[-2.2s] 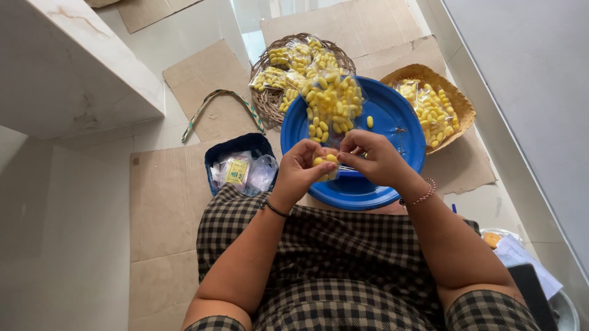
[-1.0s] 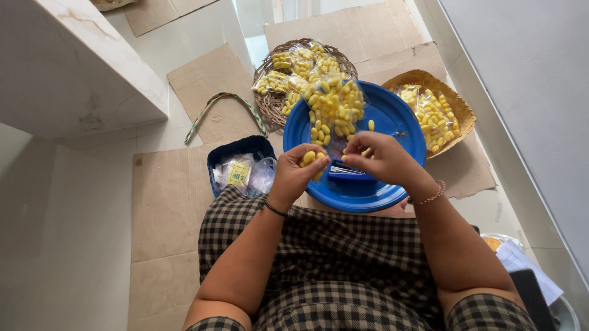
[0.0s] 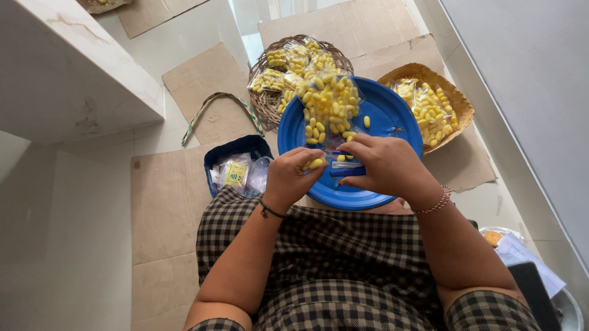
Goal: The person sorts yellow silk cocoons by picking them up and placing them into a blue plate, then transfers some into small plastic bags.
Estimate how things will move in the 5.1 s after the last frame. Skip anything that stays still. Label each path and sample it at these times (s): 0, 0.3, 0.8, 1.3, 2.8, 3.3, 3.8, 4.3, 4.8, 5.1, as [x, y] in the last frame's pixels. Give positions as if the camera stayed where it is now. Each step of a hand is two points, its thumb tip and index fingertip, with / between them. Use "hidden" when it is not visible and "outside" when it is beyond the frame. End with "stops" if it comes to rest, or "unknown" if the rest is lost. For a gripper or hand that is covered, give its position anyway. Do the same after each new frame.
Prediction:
small bag of yellow cocoons: [315, 164] [317, 165] [316, 165] [314, 162] [313, 164] [299, 145] [322, 150] [428, 89] hidden hidden
left hand: [324, 162]/[324, 154] [324, 163]/[326, 155] [325, 165]/[326, 151] [323, 161]/[325, 152] [329, 171]/[331, 153] [310, 149]/[300, 138] [330, 154]/[319, 141] [306, 115]/[293, 115] [298, 118]/[298, 118] [310, 125]/[309, 126]
right hand: [341, 183]/[339, 150] [340, 177]/[338, 155] [337, 174]/[341, 159] [337, 179]/[339, 153] [335, 176]/[337, 155] [342, 185]/[339, 160] [328, 159]/[327, 150] [435, 90]/[438, 90] [420, 92]/[432, 73] [354, 125]/[354, 101]

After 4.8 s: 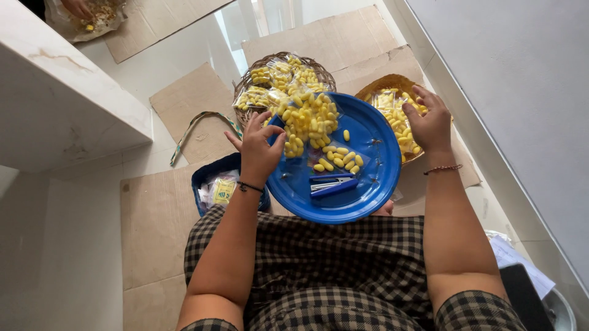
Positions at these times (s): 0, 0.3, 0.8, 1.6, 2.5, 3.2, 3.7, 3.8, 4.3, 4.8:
blue stapler: [333, 186] [333, 186] [333, 186] [333, 186] [333, 186] [330, 183] [338, 159] [335, 165] [333, 170] [332, 171]
small bag of yellow cocoons: [294, 146] [303, 153] [307, 165] [312, 168] [305, 167] [281, 161] [284, 162] [289, 164] [300, 169] [300, 171]
left hand: [285, 136]/[284, 135] [296, 144]/[295, 145] [329, 176]/[320, 146] [319, 164]/[317, 154] [318, 164]/[316, 157] [296, 151]/[293, 146] [304, 160]/[303, 153] [305, 162]/[304, 156] [311, 167]/[312, 163] [313, 173]/[316, 156]
right hand: [403, 105]/[413, 86] [339, 142]/[337, 118] [324, 159]/[320, 156] [328, 155]/[325, 155] [327, 157]/[322, 155] [341, 191]/[336, 171] [335, 175]/[335, 143] [330, 178]/[329, 150] [327, 182]/[328, 158] [327, 182]/[328, 161]

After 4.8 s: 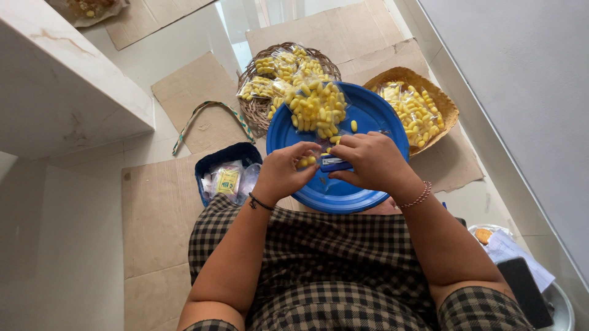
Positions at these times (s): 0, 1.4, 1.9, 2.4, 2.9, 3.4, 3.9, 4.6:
blue stapler: [336, 163] [333, 165] [330, 165] [334, 160] [334, 165] [333, 164] [331, 164] [326, 175]
small bag of yellow cocoons: [306, 161] [307, 165] [306, 165] [302, 156] [307, 159] [307, 165] [305, 165] [291, 143]
left hand: [317, 165]/[320, 148] [323, 172]/[322, 153] [322, 170]/[321, 152] [317, 157]/[316, 149] [318, 161]/[318, 155] [324, 173]/[325, 152] [321, 175]/[320, 153] [295, 145]/[290, 130]
right hand: [330, 174]/[332, 154] [328, 174]/[332, 157] [328, 173]/[333, 158] [328, 170]/[334, 152] [327, 177]/[330, 152] [328, 175]/[331, 155] [325, 174]/[329, 155] [323, 186]/[324, 162]

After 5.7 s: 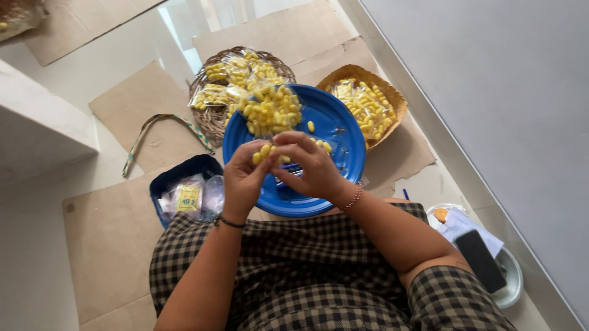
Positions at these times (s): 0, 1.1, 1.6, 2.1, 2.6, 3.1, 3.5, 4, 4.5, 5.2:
small bag of yellow cocoons: [267, 154] [375, 99] hidden hidden hidden hidden hidden hidden hidden hidden
small bag of yellow cocoons: [320, 146] [320, 146] [311, 156] [311, 155] [274, 157] [260, 167] stops
left hand: [272, 156]/[265, 145] [229, 151]/[213, 132] [242, 153]/[235, 137] [248, 155]/[244, 142] [291, 171]/[270, 134] [281, 165]/[277, 147] [278, 162]/[276, 147] [284, 162]/[281, 147] [280, 160]/[280, 150] [263, 149]/[274, 149]
right hand: [271, 171]/[269, 154] [373, 93]/[376, 82] [311, 142]/[313, 143] [313, 140]/[311, 140] [299, 133]/[295, 131] [282, 160]/[279, 152] [281, 167]/[281, 159] [283, 167]/[271, 163] [284, 166]/[276, 150] [283, 153]/[283, 152]

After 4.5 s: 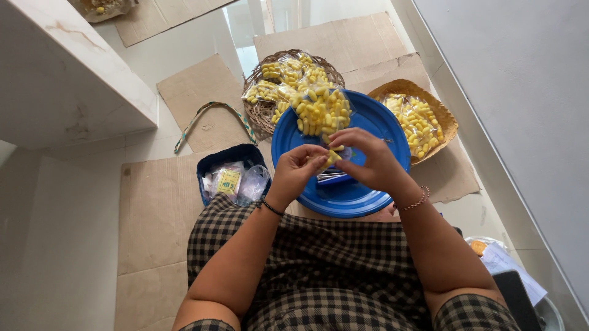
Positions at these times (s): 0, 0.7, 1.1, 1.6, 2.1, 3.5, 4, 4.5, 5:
blue stapler: [334, 177] [334, 177] [334, 177] [334, 177] [334, 177] [345, 164] [345, 167] [345, 170] [344, 173]
small bag of yellow cocoons: [329, 157] [323, 160] [324, 163] [325, 167] [313, 167] [308, 164] [312, 169] stops
left hand: [329, 157]/[330, 148] [314, 144]/[324, 146] [317, 149]/[328, 151] [332, 157]/[332, 151] [321, 150]/[318, 144] [323, 161]/[323, 156] [325, 165]/[325, 162] [326, 166]/[326, 163] [330, 182]/[327, 162]
right hand: [333, 164]/[329, 146] [333, 151]/[332, 151] [332, 157]/[334, 157] [333, 154]/[335, 157] [338, 150]/[341, 152] [335, 179]/[339, 151] [339, 180]/[340, 159] [339, 180]/[343, 163] [334, 182]/[340, 166]

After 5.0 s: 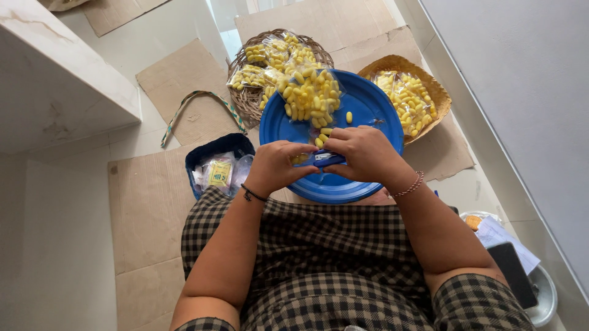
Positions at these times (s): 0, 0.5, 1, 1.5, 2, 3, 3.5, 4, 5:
small bag of yellow cocoons: [300, 159] [300, 159] [300, 160] [293, 149] [298, 154] [301, 157] [306, 154] [306, 156] [286, 136]
left hand: [318, 168]/[314, 148] [317, 168]/[315, 150] [316, 166]/[315, 149] [311, 148]/[312, 142] [313, 152]/[314, 146] [312, 157]/[314, 147] [314, 159]/[320, 142] [324, 169]/[321, 146] [297, 141]/[293, 119]
right hand: [322, 168]/[327, 152] [321, 169]/[325, 151] [320, 168]/[324, 152] [324, 163]/[328, 142] [326, 167]/[325, 141] [329, 165]/[331, 145] [330, 164]/[331, 145] [328, 166]/[328, 150] [338, 173]/[337, 149]

